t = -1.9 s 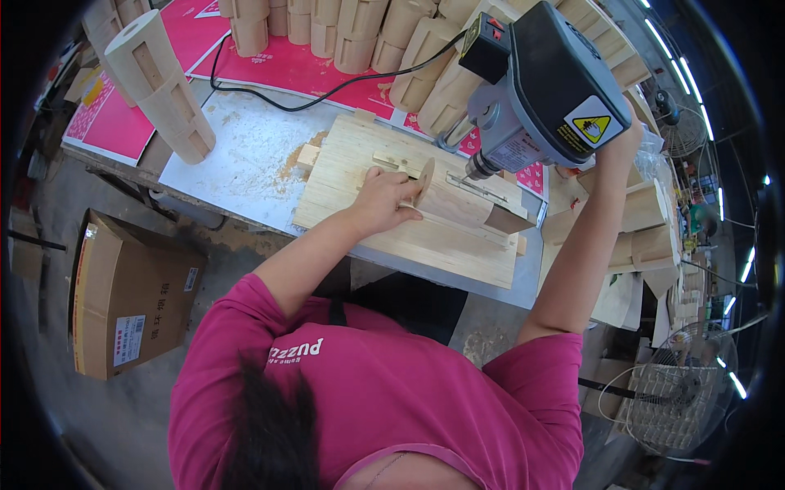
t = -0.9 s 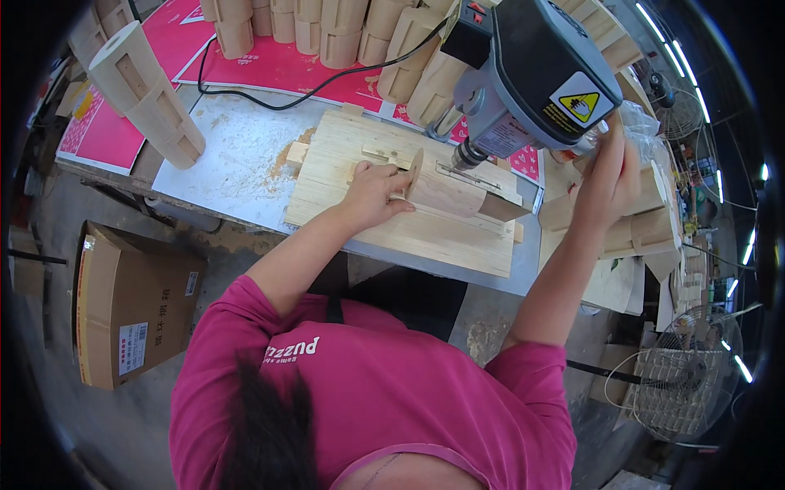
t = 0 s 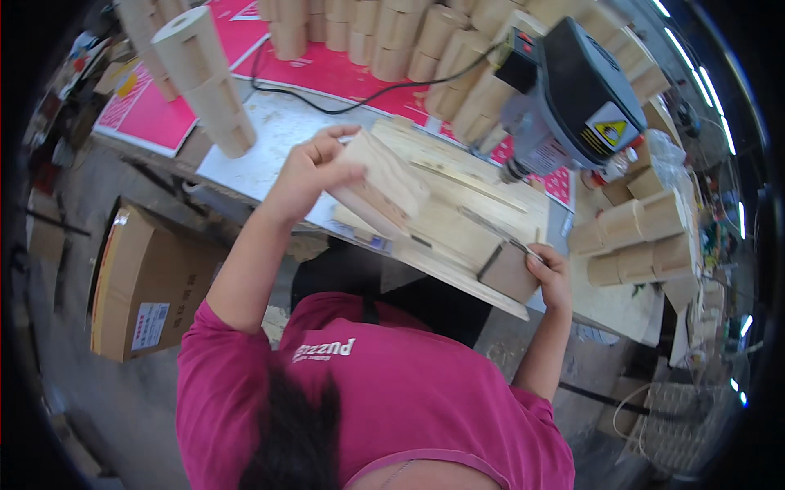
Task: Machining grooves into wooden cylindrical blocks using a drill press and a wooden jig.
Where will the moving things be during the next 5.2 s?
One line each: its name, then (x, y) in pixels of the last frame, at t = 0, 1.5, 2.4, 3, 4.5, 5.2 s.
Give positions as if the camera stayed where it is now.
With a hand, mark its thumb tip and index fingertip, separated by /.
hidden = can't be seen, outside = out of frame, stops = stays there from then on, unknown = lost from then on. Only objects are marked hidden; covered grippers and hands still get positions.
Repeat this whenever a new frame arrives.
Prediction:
grooved wooden cylinder block: (378, 184) (178, 4) outside outside outside outside
stack of wooden cylinder blocks: (211, 91) (211, 91) (221, 90) (225, 86) (205, 34) (203, 29)
wooden jig with metal guide: (491, 263) hidden (464, 275) (468, 276) (482, 290) (474, 293)
left hand: (363, 176)/(363, 160) outside (255, 121)/(207, 99) (252, 111)/(207, 99) (228, 43)/(194, 45) (230, 36)/(188, 51)

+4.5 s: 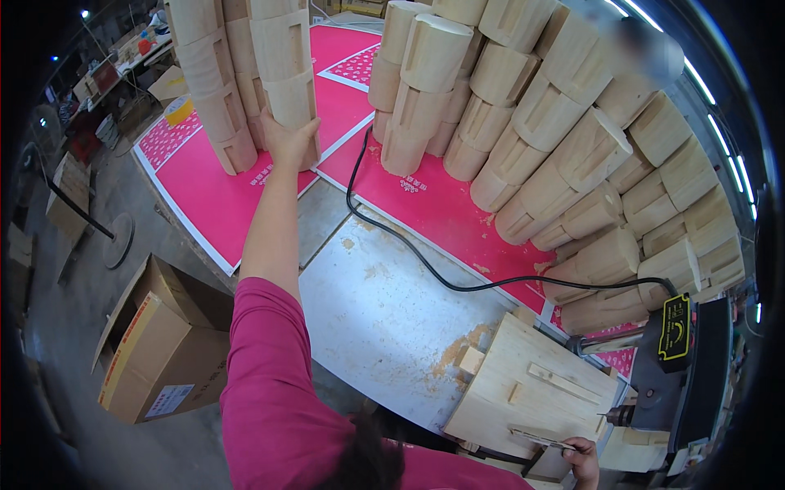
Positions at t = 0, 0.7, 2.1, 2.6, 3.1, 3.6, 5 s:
grooved wooden cylinder block: (276, 7) outside outside stops
stack of wooden cylinder blocks: (291, 96) (289, 86) (305, 103) stops
grooved wooden cylinder block: hidden hidden (568, 40) (603, 413) (513, 427) (555, 434) (550, 391)
wooden jig with metal guide: (540, 458) (533, 462) (524, 460) (528, 471) (557, 438) (563, 435) (578, 406)
left hand: (319, 119)/(272, 103) (323, 108)/(263, 110) (585, 73)/(522, 4) (560, 438)/(639, 378) (488, 436)/(534, 399) (535, 450)/(562, 394) (512, 406)/(528, 384)
right hand: (563, 453)/(564, 445) (560, 455)/(561, 445) (544, 452)/(546, 442) (561, 465)/(565, 453) (577, 443)/(584, 433) (571, 441)/(584, 426) (719, 364)/(718, 347)

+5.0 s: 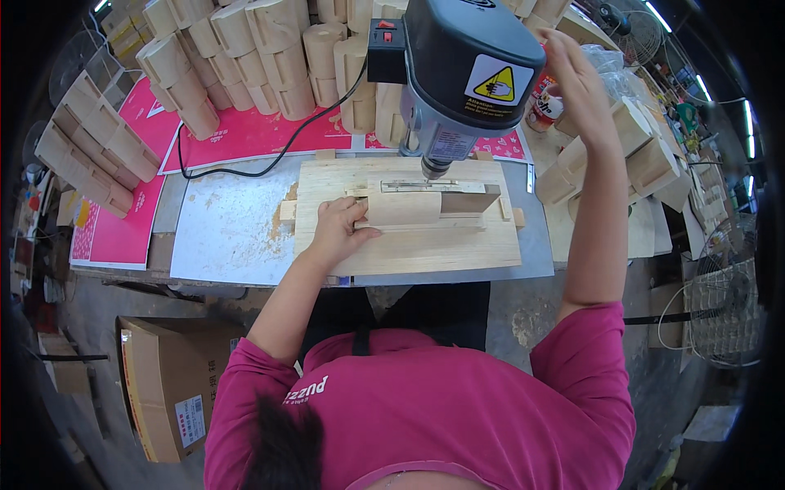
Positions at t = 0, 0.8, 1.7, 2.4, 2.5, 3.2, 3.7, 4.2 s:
grooved wooden cylinder block: (405, 203) (405, 205) (429, 201) (424, 210) (420, 208) (420, 201) (286, 244) (351, 274)
wooden jig with metal guide: (454, 203) (454, 203) (477, 203) (466, 203) (464, 204) (467, 201) (448, 279) (425, 278)
drill press feed lever with red knob: (543, 51) (508, 170) (540, 106) (497, 167) (501, 167) (547, 73) stops
left hand: (376, 237)/(373, 208) (375, 235)/(374, 211) (399, 234)/(397, 209) (397, 232)/(388, 218) (393, 233)/(385, 218) (399, 229)/(393, 213) (250, 229)/(256, 244) (318, 254)/(319, 274)
right hand: (552, 48)/(545, 42) (508, 194)/(503, 182) (549, 72)/(548, 92) (485, 196)/(487, 191) (488, 194)/(489, 191) (482, 201)/(488, 181) (479, 267)/(475, 252) (467, 272)/(464, 252)

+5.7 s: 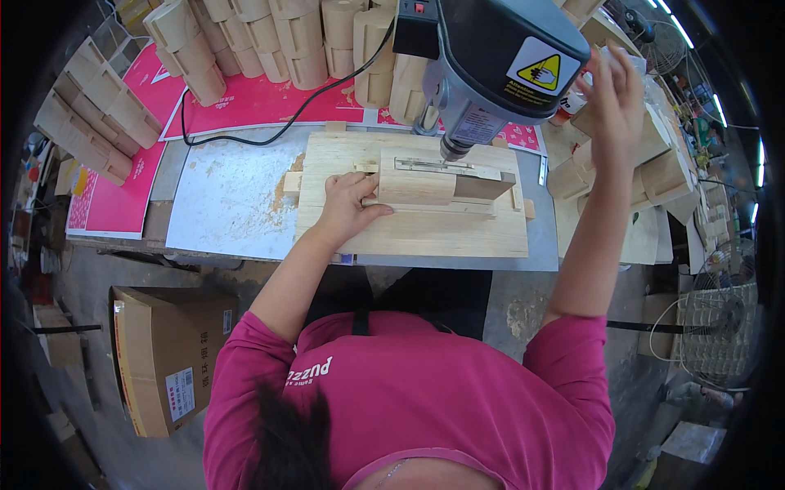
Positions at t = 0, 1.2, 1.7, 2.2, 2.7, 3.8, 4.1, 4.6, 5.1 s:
grooved wooden cylinder block: (417, 180) (426, 182) (442, 182) (442, 182) (443, 184) (377, 254) (425, 216) (419, 183) (418, 181)
wooden jig with metal guide: (466, 189) (476, 189) (490, 191) (489, 191) (491, 191) (443, 264) (474, 234) (467, 190) (469, 189)
drill press feed lever with red knob: (585, 69) (583, 64) (554, 141) (529, 161) (571, 68) (585, 69) stops
left hand: (388, 214)/(385, 179) (397, 215)/(392, 183) (412, 214)/(410, 186) (413, 215)/(407, 184) (415, 216)/(409, 188) (346, 233)/(337, 255) (401, 233)/(392, 215) (390, 214)/(383, 178) (387, 214)/(387, 181)
right hand: (592, 68)/(599, 51) (582, 70)/(578, 79) (573, 142)/(562, 150) (522, 182)/(520, 173) (562, 72)/(553, 66) (478, 267)/(478, 245) (487, 233)/(490, 214) (477, 186)/(479, 166) (573, 37)/(561, 29)

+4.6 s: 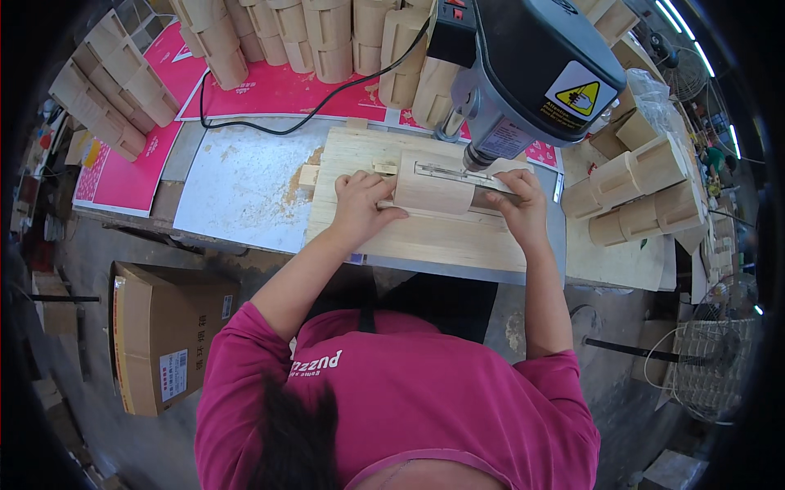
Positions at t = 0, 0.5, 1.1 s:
drill press feed lever with red knob: (609, 92) (606, 93) (541, 172)
right hand: (492, 196)/(496, 177) (603, 58)/(592, 49) (525, 198)/(521, 186)

